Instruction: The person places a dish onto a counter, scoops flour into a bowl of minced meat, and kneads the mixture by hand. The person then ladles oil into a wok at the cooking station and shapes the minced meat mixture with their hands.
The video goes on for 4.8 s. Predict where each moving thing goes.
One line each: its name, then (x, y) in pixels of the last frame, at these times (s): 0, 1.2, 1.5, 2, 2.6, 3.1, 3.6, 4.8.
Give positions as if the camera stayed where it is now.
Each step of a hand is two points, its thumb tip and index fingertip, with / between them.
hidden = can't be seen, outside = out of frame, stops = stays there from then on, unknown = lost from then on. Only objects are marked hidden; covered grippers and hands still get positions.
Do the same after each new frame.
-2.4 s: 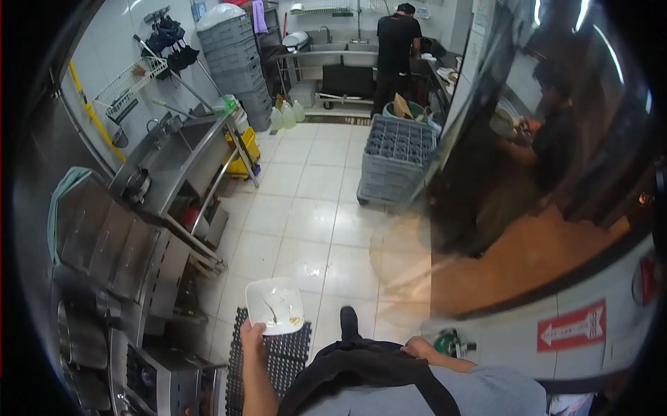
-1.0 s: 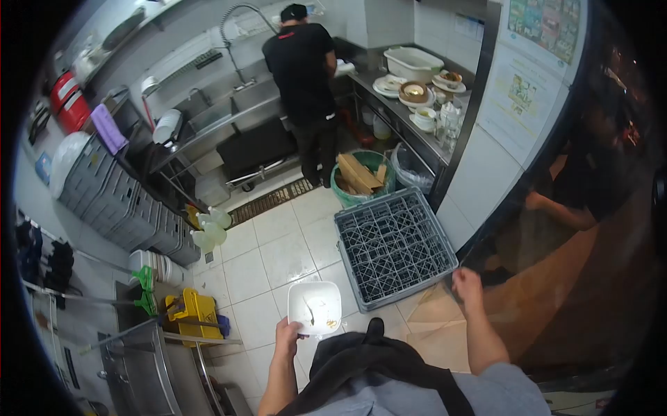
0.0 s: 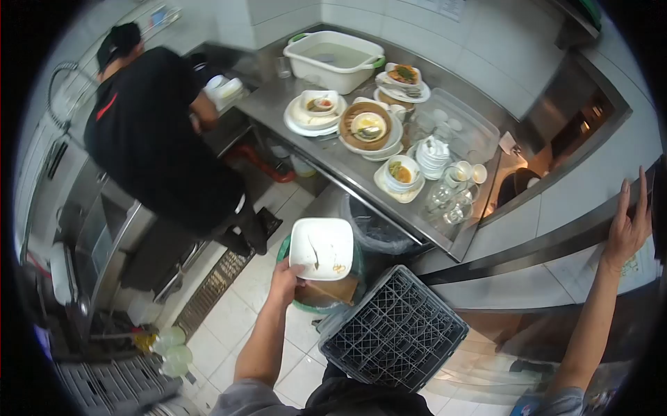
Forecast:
white square dish with spoon: (321, 249) (416, 115) (418, 118) (418, 118) (418, 118) hidden hidden hidden
left hand: (303, 266)/(307, 260) (416, 130)/(417, 132) (399, 147)/(400, 151) (314, 398)/(315, 396) outside outside outside outside/(545, 412)
right hand: (629, 185)/(638, 169) (631, 183)/(636, 167) (632, 186)/(638, 173) (609, 291)/(615, 264) outside outside outside outside

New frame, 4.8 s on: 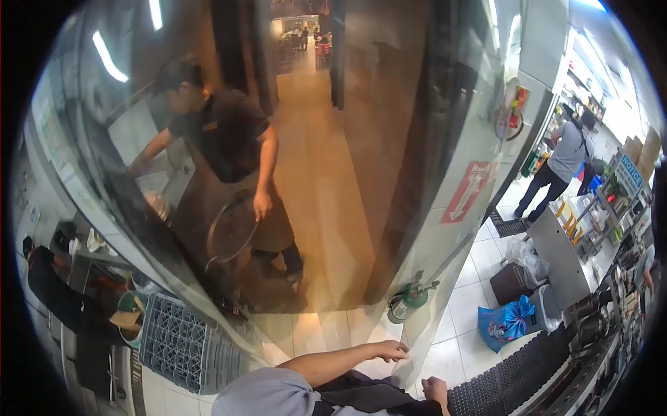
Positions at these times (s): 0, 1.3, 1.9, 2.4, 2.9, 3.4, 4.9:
left hand: (408, 358)/(407, 352) (474, 248)/(475, 254) (514, 181)/(509, 181) (518, 163)/(515, 163) (534, 167)/(533, 167) (534, 161)/(531, 163) (558, 169)/(555, 169)
right hand: (423, 381)/(427, 385) (541, 260)/(541, 264) (565, 158)/(565, 158) (577, 130)/(576, 130) (588, 138)/(586, 135) (580, 160)/(579, 162) (579, 183)/(578, 185)

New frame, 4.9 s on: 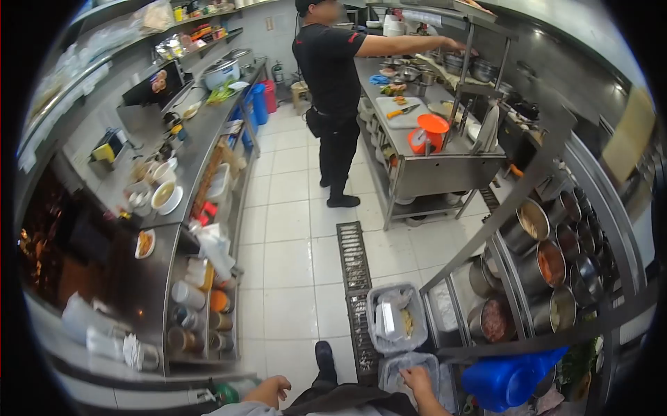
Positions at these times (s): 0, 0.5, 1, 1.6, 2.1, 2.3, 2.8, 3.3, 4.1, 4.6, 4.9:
left hand: (292, 387)/(287, 388) (281, 293)/(278, 298) (291, 258)/(289, 261) (327, 202)/(322, 206) (342, 189)/(340, 194) (334, 199)/(331, 204) (314, 205)/(312, 210) (333, 190)/(332, 196) (321, 190)/(318, 194) stops
right hand: (400, 371)/(405, 374) (402, 341)/(409, 346) (400, 225)/(407, 228) (412, 249)/(414, 258) (398, 197)/(400, 206) (396, 195)/(399, 204) (396, 215)/(399, 221) (393, 203)/(396, 211) stops

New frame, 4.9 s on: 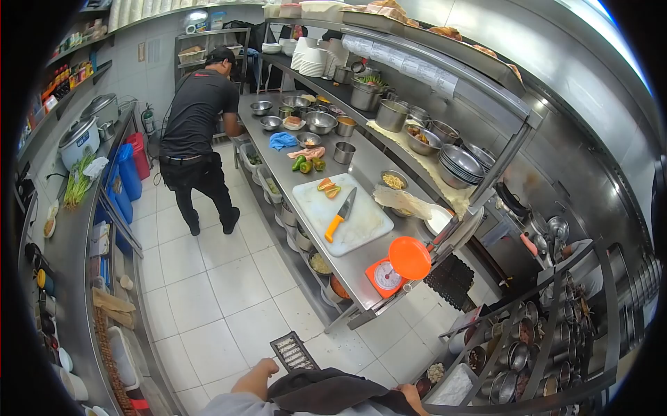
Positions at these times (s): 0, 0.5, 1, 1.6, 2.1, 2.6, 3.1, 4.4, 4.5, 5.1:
left hand: (274, 370)/(271, 374) (271, 372)/(268, 375) (273, 369)/(270, 373) (272, 371)/(270, 374) (271, 372)/(269, 376) (271, 373)/(269, 376) (274, 372)/(272, 376) (465, 141)/(459, 140) (475, 147)/(469, 148) (440, 106)/(440, 107)
right hand: (392, 390)/(395, 391) (389, 390)/(393, 391) (391, 387)/(394, 389) (390, 388)/(394, 390) (389, 390)/(393, 391) (390, 391)/(393, 392) (390, 387)/(394, 389) (417, 376)/(417, 381) (402, 389)/(400, 393) (345, 399)/(342, 404)

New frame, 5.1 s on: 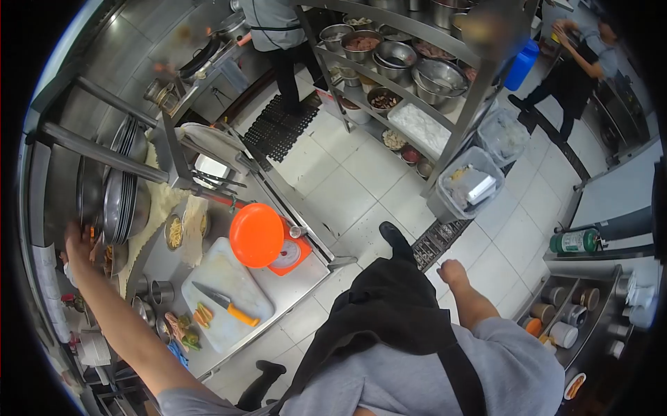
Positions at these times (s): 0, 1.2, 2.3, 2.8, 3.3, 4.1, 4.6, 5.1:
small steel mixing bowl: hidden (438, 162) (510, 159) (512, 147) (521, 110) (510, 106) (516, 121) (511, 127)
portion of pink minced meat: hidden hidden hidden hidden (496, 75) (511, 108) (517, 124) (512, 129)
left hand: (75, 219)/(77, 217) (394, 125)/(390, 122) (447, 88)/(444, 84) (451, 76)/(447, 73) (472, 82)/(467, 78) (498, 79)/(494, 76) (473, 78)/(467, 76) (458, 77)/(451, 76)
right hand: (439, 270)/(444, 271) (451, 181)/(459, 174) (511, 182)/(519, 179) (513, 167)/(521, 165) (523, 133)/(530, 128) (510, 128)/(517, 122) (518, 144)/(525, 139) (515, 151)/(521, 141)

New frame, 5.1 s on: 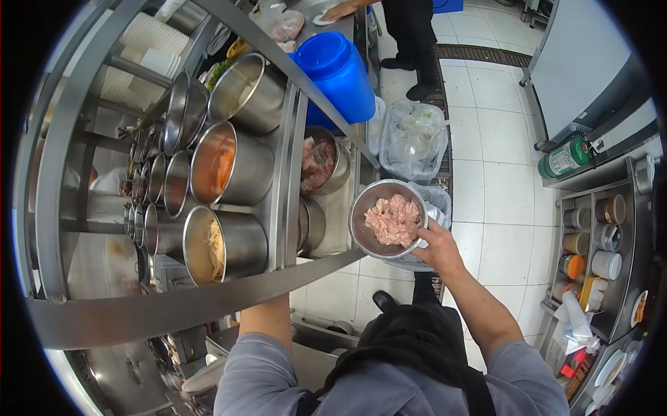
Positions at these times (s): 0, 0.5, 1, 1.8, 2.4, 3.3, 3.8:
small steel mixing bowl: (389, 218) (391, 259) (284, 373) outside (278, 412) outside (279, 308)
portion of pink minced meat: (393, 220) (395, 258) (290, 373) outside (280, 412) outside (279, 307)
left hand: (281, 233)/(276, 236) (269, 227)/(266, 232) (280, 377)/(278, 370) outside outside outside (278, 318)/(264, 298)
right hand: (413, 248)/(413, 230) (418, 285)/(418, 273) (310, 375)/(301, 371) outside (277, 407)/(275, 403) outside (288, 303)/(293, 302)

